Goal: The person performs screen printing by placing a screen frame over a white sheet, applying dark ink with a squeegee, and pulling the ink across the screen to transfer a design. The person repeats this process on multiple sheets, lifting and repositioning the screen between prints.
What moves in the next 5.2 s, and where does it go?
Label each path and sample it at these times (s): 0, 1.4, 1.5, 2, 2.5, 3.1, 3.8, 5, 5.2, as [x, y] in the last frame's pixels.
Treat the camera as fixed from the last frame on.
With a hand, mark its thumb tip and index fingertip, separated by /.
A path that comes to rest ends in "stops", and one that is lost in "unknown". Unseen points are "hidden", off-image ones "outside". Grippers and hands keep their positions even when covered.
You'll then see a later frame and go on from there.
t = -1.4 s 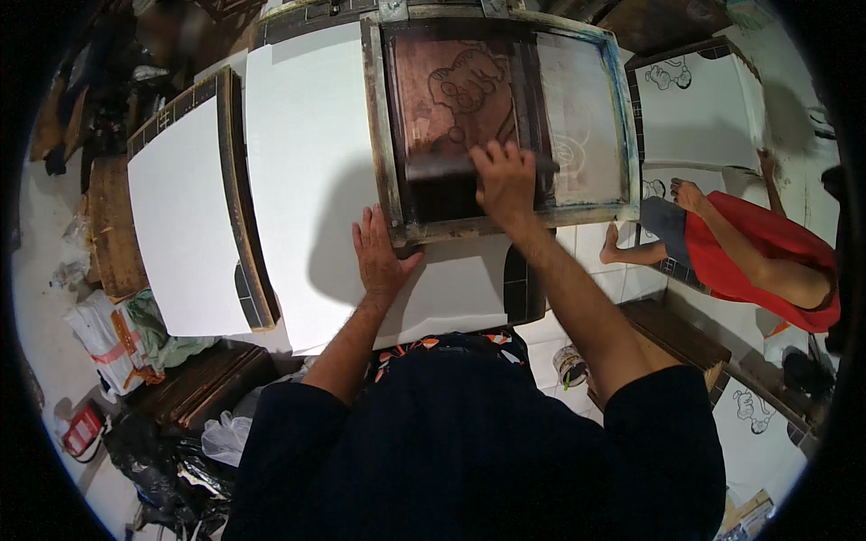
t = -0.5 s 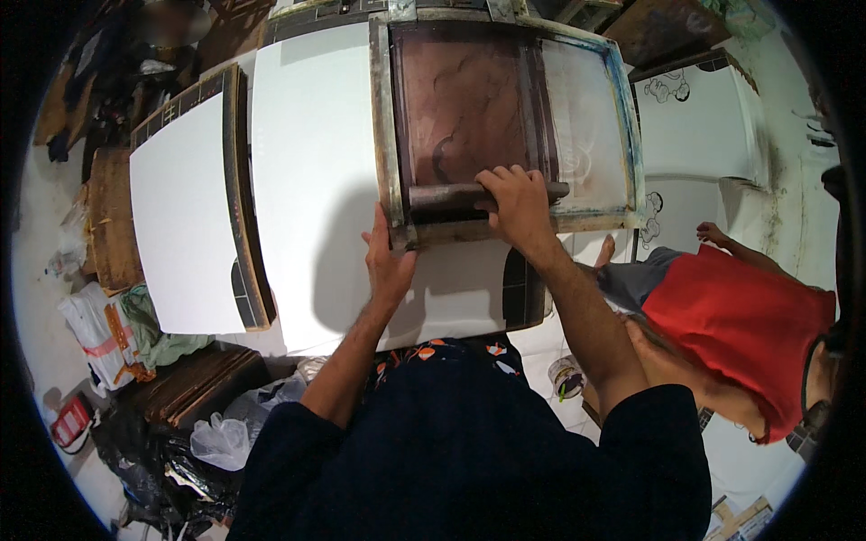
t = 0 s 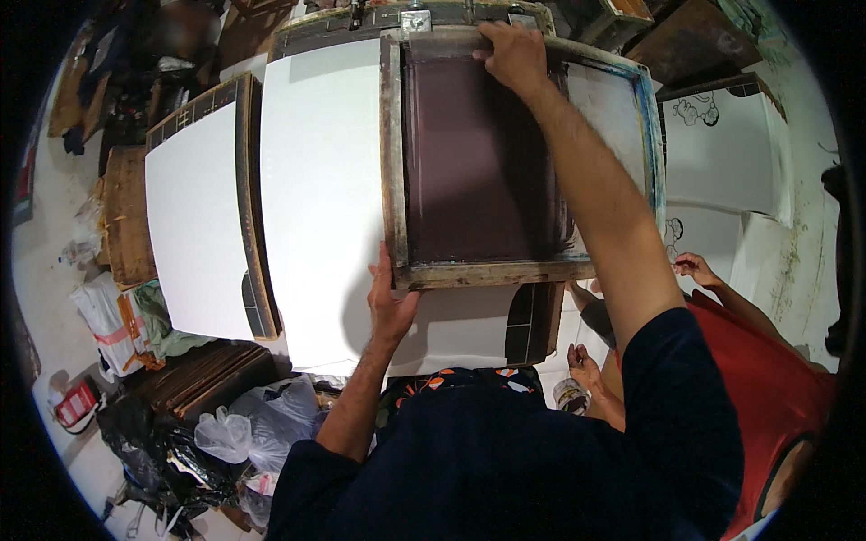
wooden screen printing frame: [521, 156] outside outside outside outside outside [542, 157] [522, 158] [522, 158]
ink-stained wooden squeegee: [484, 47] hidden hidden hidden hidden hidden [515, 243] [488, 86] [489, 84]
board with white sheet: [206, 219] [210, 230] [202, 231] [342, 243] [409, 205] [413, 197] [387, 217] stops
left hand: [411, 286]/[379, 240] [277, 302]/[269, 266] [272, 290]/[264, 251] [431, 316]/[425, 281] [302, 296]/[273, 288] [307, 281]/[278, 280] [367, 246]/[410, 240] [432, 293]/[389, 247] [432, 294]/[390, 248]

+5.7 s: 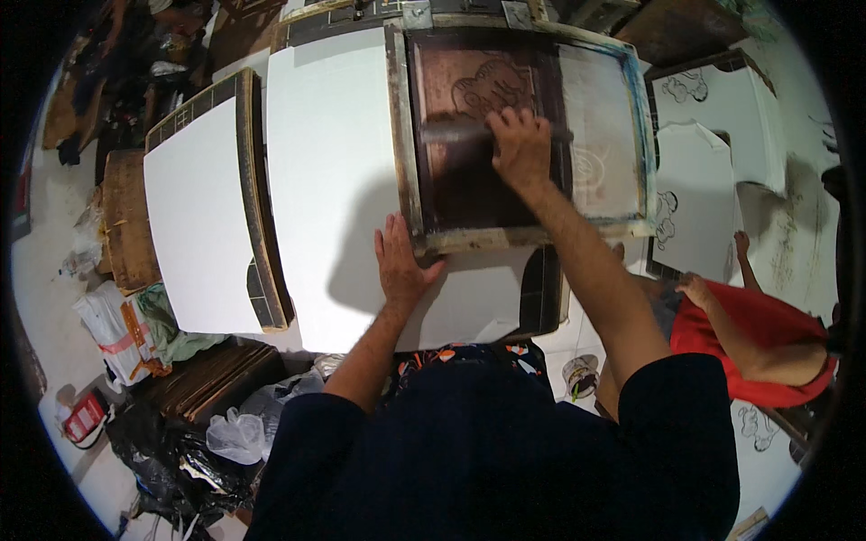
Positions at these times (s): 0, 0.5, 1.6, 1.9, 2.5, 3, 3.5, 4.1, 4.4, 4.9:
wooden screen printing frame: [521, 135] [521, 135] [521, 130] [528, 130] outside outside outside outside outside outside
ink-stained wooden squeegee: [495, 133] [502, 213] [490, 63] [507, 231] outside hidden hidden hidden hidden hidden
board with white sheet: [211, 216] [211, 216] [211, 216] [211, 216] [211, 216] [213, 222] [224, 213] [382, 195] [415, 188] [419, 178]
left hand: [442, 260]/[400, 217] [431, 245]/[395, 204] [428, 263]/[394, 219] [433, 253]/[395, 209] [256, 190]/[249, 182] [282, 285]/[275, 261] [322, 217]/[311, 173] [286, 292]/[259, 293] [320, 287]/[287, 285] [316, 270]/[281, 275]
right hand: [499, 150]/[491, 121] [505, 227]/[499, 207] [494, 78]/[486, 53] [514, 249]/[509, 226] unknown

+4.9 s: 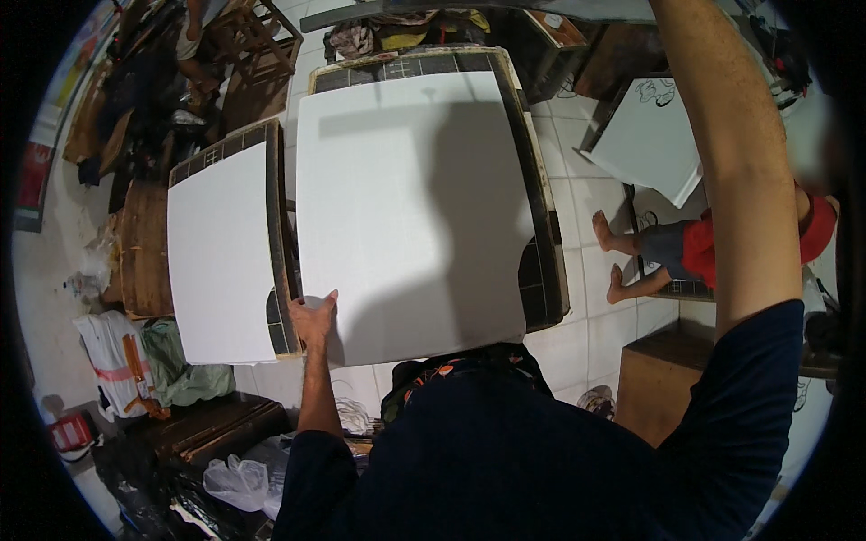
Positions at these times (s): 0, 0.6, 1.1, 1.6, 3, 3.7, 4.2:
wooden screen printing frame: [541, 5] [535, 88] [508, 153] stops
ink-stained wooden squeegee: hidden [510, 90] [495, 194] [480, 135] [496, 225] [498, 207] [466, 90]
left hand: [333, 293]/[298, 301] [385, 149]/[425, 126] [446, 253]/[408, 231] [449, 278]/[414, 234] [441, 266]/[412, 226] [439, 260]/[404, 227] [435, 267]/[405, 230]
right hand: outside [506, 107]/[542, 79] [491, 206]/[493, 190] [481, 143]/[477, 128] [502, 242]/[494, 220] [500, 215]/[493, 195] [462, 95]/[462, 80]

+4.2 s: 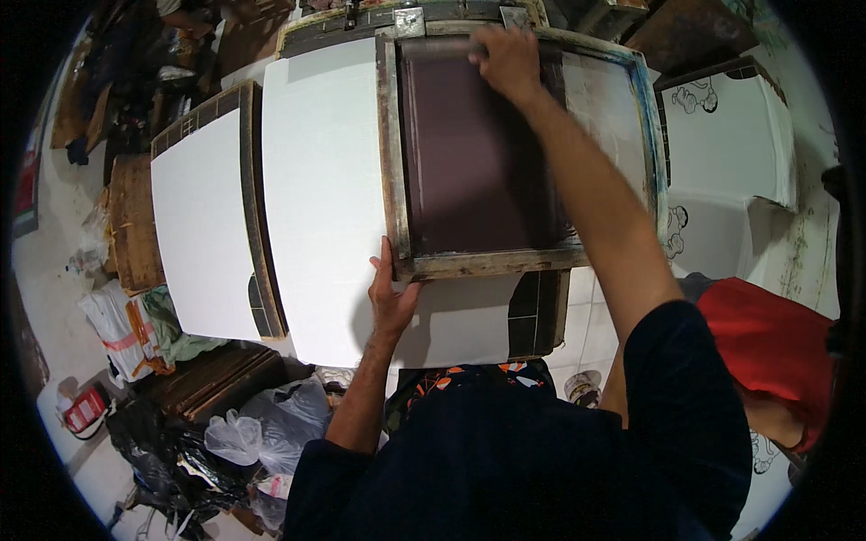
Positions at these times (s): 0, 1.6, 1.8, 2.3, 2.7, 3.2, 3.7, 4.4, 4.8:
wooden screen printing frame: [521, 151] outside outside outside outside outside [557, 126] [524, 142] [520, 144]
ink-stained wooden squeegee: [480, 51] hidden hidden hidden hidden [532, 39] [526, 216] [501, 221] [472, 46]
board with white sheet: [214, 220] [217, 229] [286, 217] [400, 203] [420, 190] [425, 185] [391, 211] stops
left hand: [419, 277]/[384, 236] [319, 251]/[308, 206] [417, 267]/[414, 228] [294, 294]/[270, 295] [318, 285]/[284, 285] [320, 275]/[285, 280] [371, 232]/[426, 203] [440, 270]/[393, 231] [444, 278]/[391, 240]

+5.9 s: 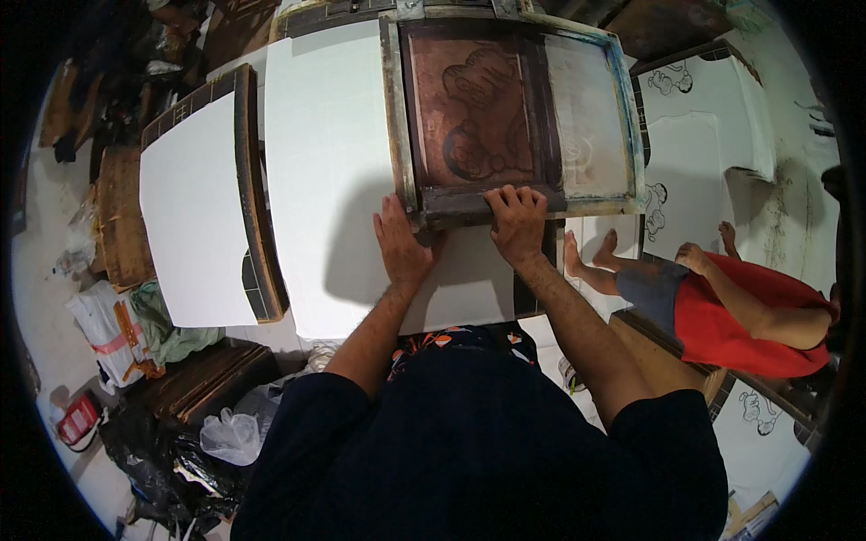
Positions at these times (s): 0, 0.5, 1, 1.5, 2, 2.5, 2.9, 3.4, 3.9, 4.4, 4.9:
wooden screen printing frame: [511, 115] [516, 115] [512, 115] [517, 116] [565, 27] outside outside outside outside outside outside
ink-stained wooden squeegee: [492, 202] [492, 173] [474, 36] [494, 196] outside hidden hidden hidden hidden hidden hidden
board with white sheet: [207, 210] [207, 210] [207, 210] [207, 210] [207, 210] [210, 207] [198, 204] [354, 210] [396, 185] [406, 174] [390, 173]
left hand: [445, 230]/[394, 197] [428, 229]/[387, 191] [431, 237]/[387, 202] [432, 233]/[388, 196] [373, 124]/[288, 75] [282, 279]/[267, 261] [278, 246]/[269, 204] [377, 265]/[358, 243] [305, 256]/[272, 263] [306, 236]/[266, 242] [330, 196]/[290, 191]
right hand: [496, 214]/[489, 187] [503, 186]/[493, 164] [479, 44]/[474, 22] [504, 202]/[494, 178] [545, 13]/outside unknown

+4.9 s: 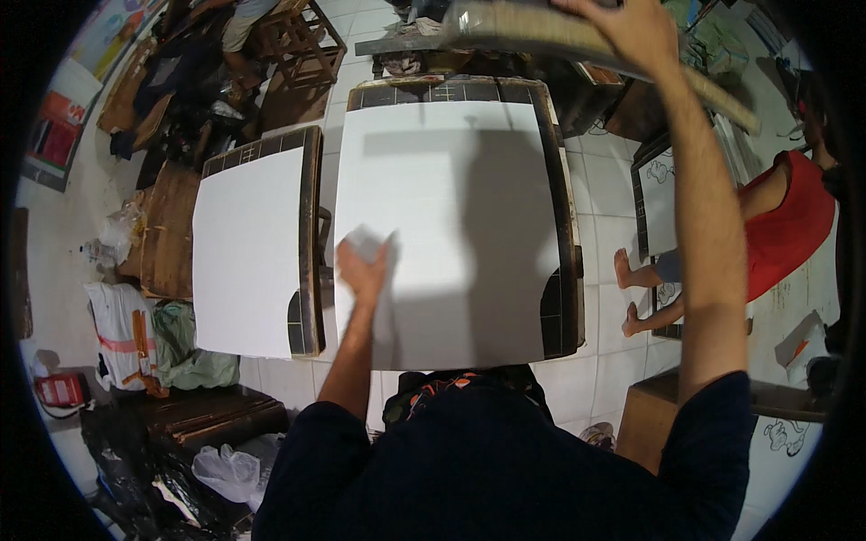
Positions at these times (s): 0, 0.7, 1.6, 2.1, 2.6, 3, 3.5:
wooden screen printing frame: [595, 47] [542, 186] stops
ink-stained wooden squeegee: hidden [523, 223] [511, 148] [514, 165] [524, 247] [524, 234] [503, 121]
left hand: [391, 240]/[354, 233] [479, 280]/[439, 248] [479, 296]/[441, 256] [479, 291]/[442, 253] [467, 279]/[438, 243] [466, 280]/[437, 245] [463, 287]/[435, 250]
right hand: [562, 10]/[599, 4] [524, 239]/[521, 219] [514, 145]/[509, 134] [518, 179]/[512, 156] [529, 254]/[524, 233] [531, 239]/[523, 219] [506, 133]/[504, 116]

